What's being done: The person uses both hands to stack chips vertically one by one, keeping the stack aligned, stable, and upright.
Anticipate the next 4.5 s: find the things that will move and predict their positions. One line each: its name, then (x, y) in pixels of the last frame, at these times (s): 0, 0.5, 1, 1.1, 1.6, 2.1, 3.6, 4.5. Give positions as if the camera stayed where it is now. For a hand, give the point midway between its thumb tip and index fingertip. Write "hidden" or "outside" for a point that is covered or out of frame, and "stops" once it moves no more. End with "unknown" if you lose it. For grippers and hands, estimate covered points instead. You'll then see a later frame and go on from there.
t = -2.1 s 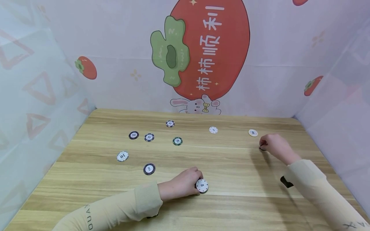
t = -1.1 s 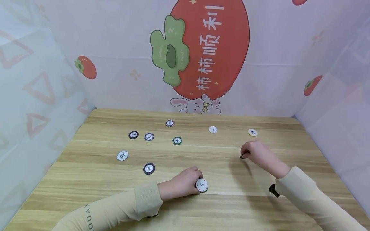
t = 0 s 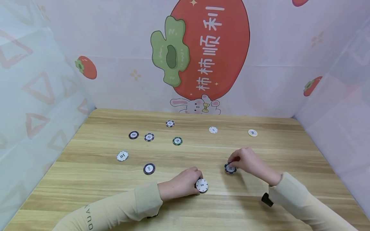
blue 10 poker chip: (230, 168) (225, 170) (217, 174) (215, 175) (210, 180) (207, 181) (202, 185) (202, 185)
right hand: (227, 165) (223, 166) (216, 171) (214, 172) (209, 177) (207, 178) (203, 178) (226, 144)

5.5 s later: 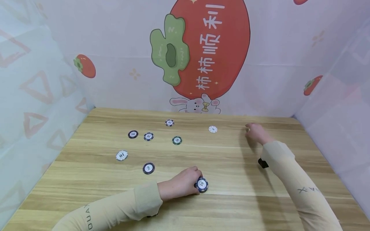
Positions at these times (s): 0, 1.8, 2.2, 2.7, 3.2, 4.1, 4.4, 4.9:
cream 50 poker chip: hidden (251, 134) (249, 136) (244, 140) (236, 147) (227, 159) (225, 162) (220, 167)
right hand: (244, 130) (249, 131) (246, 134) (241, 138) (232, 146) (224, 158) (221, 160) (218, 164)

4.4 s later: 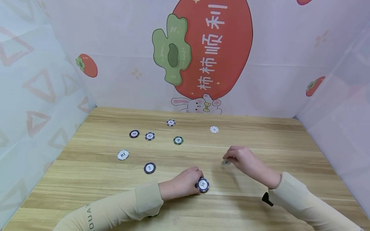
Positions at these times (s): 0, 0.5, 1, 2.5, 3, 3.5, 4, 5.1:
cream 50 poker chip: (227, 162) (221, 167) (216, 172) (204, 184) stops
right hand: (223, 160) (220, 164) (215, 169) (204, 181) (203, 181) (207, 159) (210, 146) (210, 130)

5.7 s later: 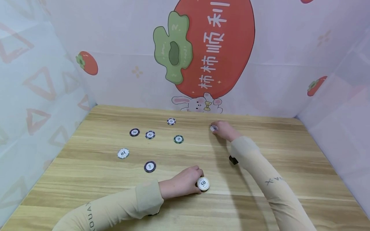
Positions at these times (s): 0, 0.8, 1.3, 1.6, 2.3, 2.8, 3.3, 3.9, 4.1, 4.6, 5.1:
white 5 poker chip: (213, 128) (215, 131) (215, 133) (214, 138) (211, 151) (210, 160) (211, 166) (210, 172) (210, 174) (209, 178) (207, 181)
right hand: (210, 128) (212, 130) (210, 132) (208, 138) (207, 150) (206, 159) (207, 164) (207, 168) (207, 171) (208, 175) (206, 179)

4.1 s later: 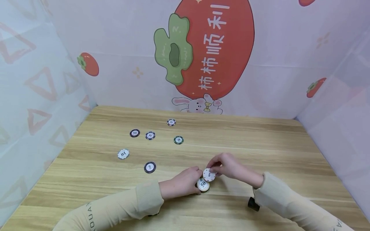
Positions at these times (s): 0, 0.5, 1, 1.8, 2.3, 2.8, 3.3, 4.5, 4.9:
white 5 poker chip: (209, 175) (209, 179) (207, 182) (204, 183) stops
left hand: (199, 187) (199, 188) (199, 188) (199, 189) (199, 189) (198, 189) (191, 183) (154, 168) (147, 169)
right hand: (206, 172) (208, 176) (206, 179) (204, 181) (204, 182) (202, 182) (200, 189) stops

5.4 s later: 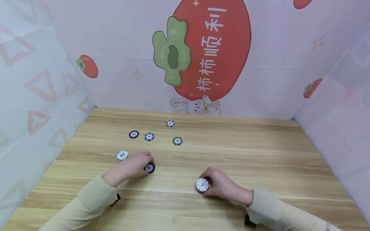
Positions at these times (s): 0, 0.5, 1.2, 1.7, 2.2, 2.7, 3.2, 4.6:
purple 500 poker chip: (149, 168) (149, 169) (149, 170) (155, 171) (171, 170) (185, 174) (194, 179) (203, 185)
left hand: (147, 170) (146, 170) (147, 167) (153, 168) (167, 167) (181, 171) (190, 176) (198, 182)

